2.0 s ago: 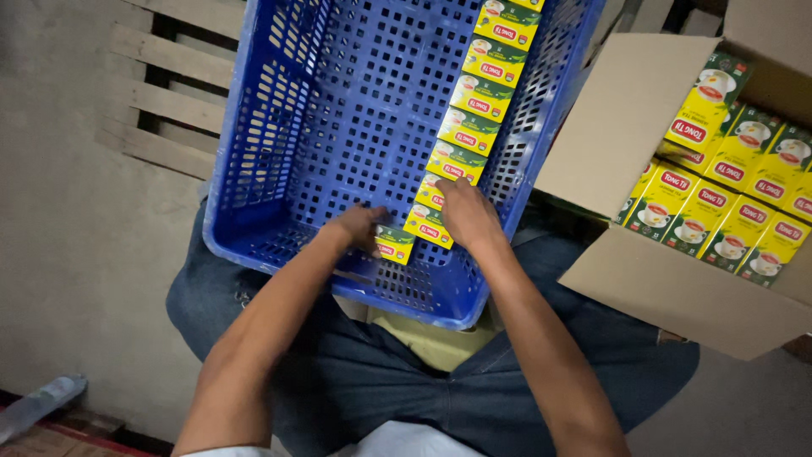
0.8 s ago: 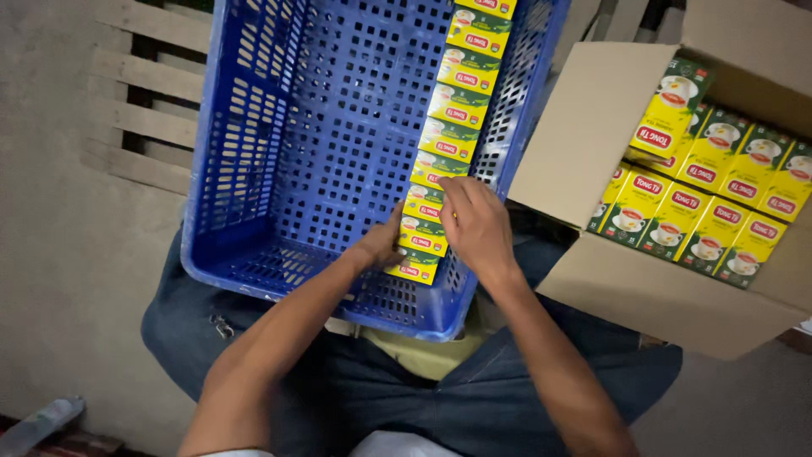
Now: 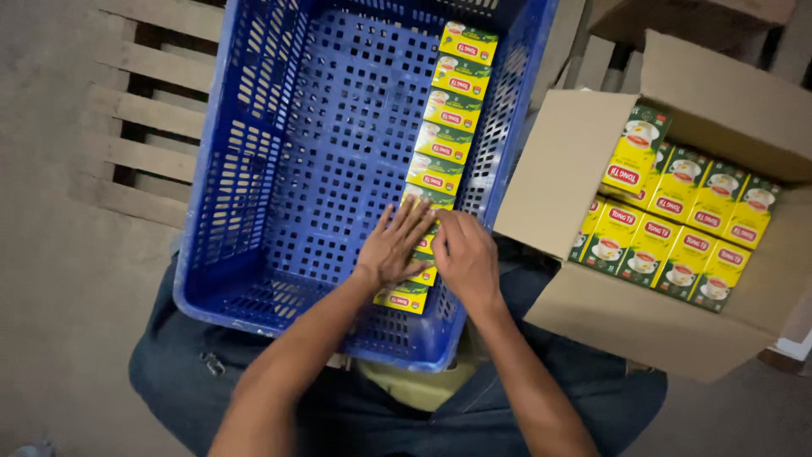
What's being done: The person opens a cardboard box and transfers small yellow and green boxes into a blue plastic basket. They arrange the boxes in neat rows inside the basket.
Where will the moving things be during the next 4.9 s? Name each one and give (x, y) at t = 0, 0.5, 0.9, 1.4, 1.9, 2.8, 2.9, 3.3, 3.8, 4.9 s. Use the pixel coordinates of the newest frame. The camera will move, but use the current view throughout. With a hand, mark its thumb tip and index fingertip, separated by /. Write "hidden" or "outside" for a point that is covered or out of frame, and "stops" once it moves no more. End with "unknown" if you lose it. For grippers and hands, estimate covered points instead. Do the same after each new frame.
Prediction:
left hand: (431, 265)/(434, 210) (437, 236)/(440, 195) (435, 201)/(436, 166) (445, 177)/(441, 140) (455, 115)/(455, 83) (485, 92)/(479, 48) (486, 95)/(478, 50) (438, 151)/(416, 115) (415, 247)/(387, 231) (390, 301)/(411, 222)

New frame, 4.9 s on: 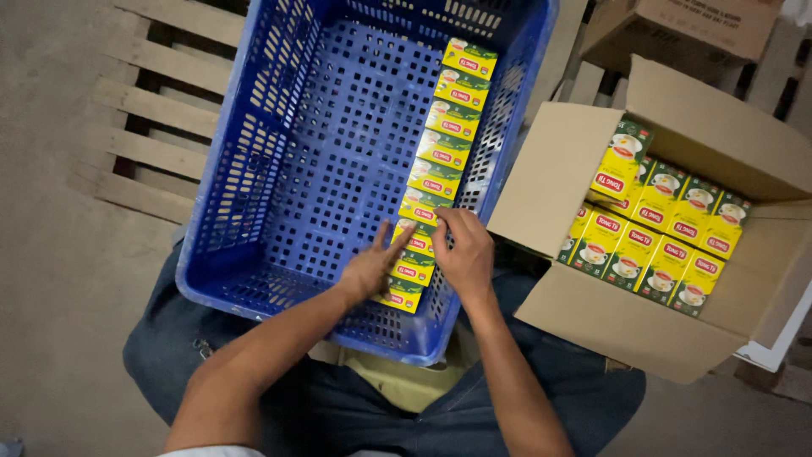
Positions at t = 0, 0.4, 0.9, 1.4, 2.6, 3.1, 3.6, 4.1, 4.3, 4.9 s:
yellow and green tea box: (620, 159) (620, 159) (620, 159) (620, 159) (620, 159) (620, 159) (617, 171) (623, 178) (628, 191) (624, 215)
left hand: (385, 301)/(410, 224) (410, 284)/(440, 252) (413, 272)/(439, 203) (440, 219)/(444, 185) (465, 151)/(472, 120) (402, 231)/(437, 189) (368, 288)/(382, 253) (370, 285)/(372, 253) (371, 284)/(375, 252) (370, 282)/(371, 246)
right hand: (442, 220)/(435, 213) (441, 221)/(434, 214) (440, 221)/(434, 214) (440, 220)/(430, 214) (444, 226)/(434, 217) (564, 220)/(557, 216) (604, 168)/(644, 152) (611, 191)/(663, 149) (612, 210)/(658, 158) (624, 213)/(675, 205)

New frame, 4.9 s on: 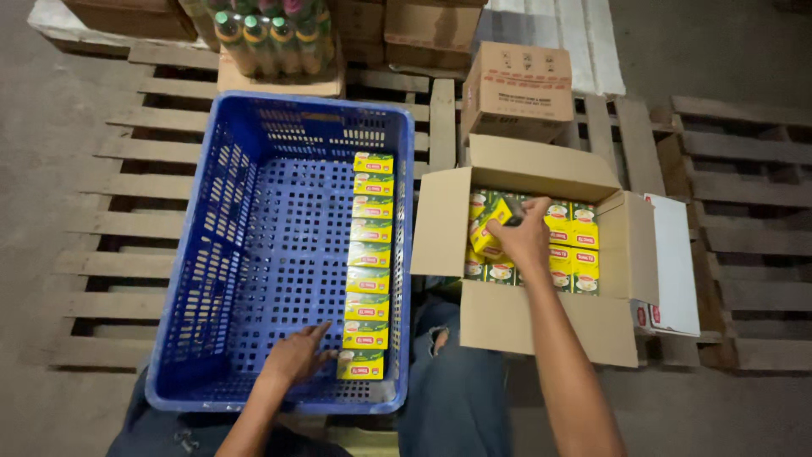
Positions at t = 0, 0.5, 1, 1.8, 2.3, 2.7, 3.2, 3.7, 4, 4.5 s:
yellow and green tea box: (494, 226) (497, 238) (408, 246) (347, 190) (372, 158) stops
left hand: (333, 353)/(328, 322) (324, 358)/(322, 328) (328, 296)/(332, 276) (336, 186)/(325, 188) (358, 153)/(360, 156) (371, 154)/(359, 155) (370, 164)/(359, 154) (371, 184)/(348, 158) (373, 219)/(353, 193) (364, 323)/(360, 298)
right hand: (491, 224)/(521, 210) (499, 241)/(518, 215) (416, 251)/(423, 211) (389, 222)/(399, 203) (376, 222)/(384, 200) (376, 222)/(383, 202) (373, 224)/(380, 202) (374, 224)/(382, 202) (373, 229)/(385, 200) (541, 252)/(537, 239)

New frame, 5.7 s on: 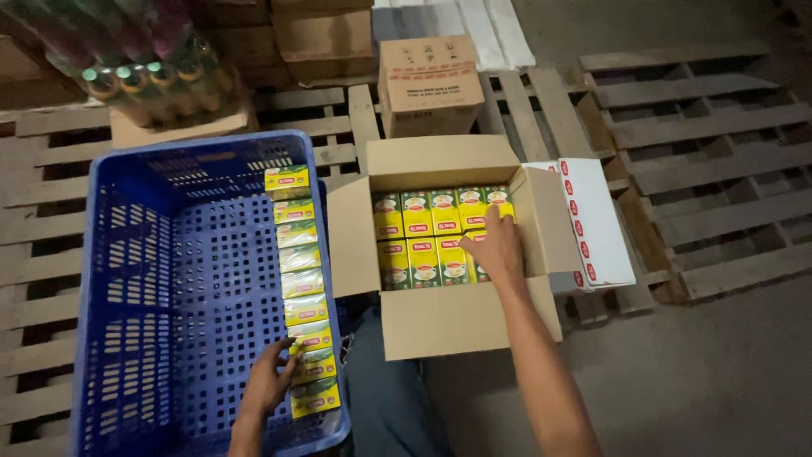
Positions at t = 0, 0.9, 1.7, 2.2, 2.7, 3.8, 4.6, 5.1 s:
yellow and green tea box: (482, 258) (384, 233) (262, 256) (278, 208) (286, 199) stops
left hand: (300, 354)/(295, 339) (287, 354)/(289, 338) (244, 259)/(231, 258) (260, 207)/(264, 204) (289, 220)/(260, 183) (299, 231)/(265, 186) (255, 302)/(225, 281) (254, 313)/(237, 297)
right hand: (464, 239)/(490, 215) (401, 246)/(412, 212) (299, 232)/(305, 214) (290, 248)/(301, 220) (286, 255)/(297, 225) (278, 242)/(280, 223) (463, 233)/(461, 211) (459, 215)/(477, 182)

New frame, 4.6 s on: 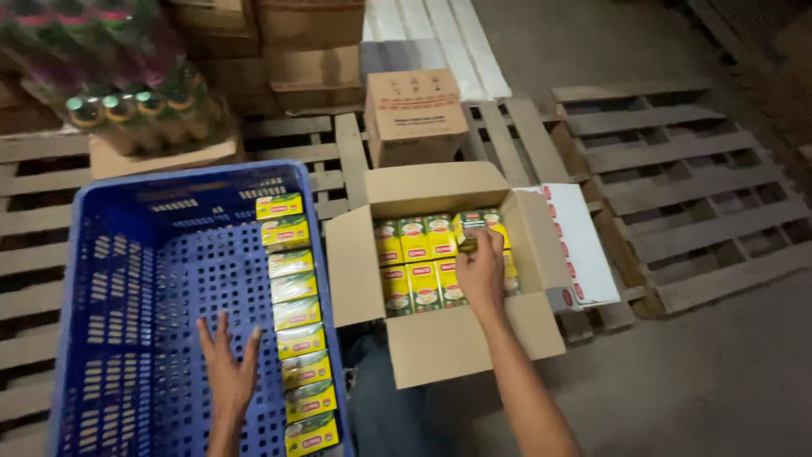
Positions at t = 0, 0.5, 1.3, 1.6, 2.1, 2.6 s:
yellow and green tea box: (471, 228) (472, 228) (463, 219) (386, 228) (260, 318) (231, 366)
left hand: (255, 335)/(222, 314) (253, 347)/(233, 331) (228, 397)/(219, 372) (214, 393)/(216, 369) (238, 388)/(236, 358) (197, 374)/(194, 364)
right hand: (467, 257)/(464, 235) (459, 239)/(474, 207) (468, 238)/(490, 220) (396, 243)/(414, 223) (265, 338)/(285, 308) (265, 352)/(280, 305)

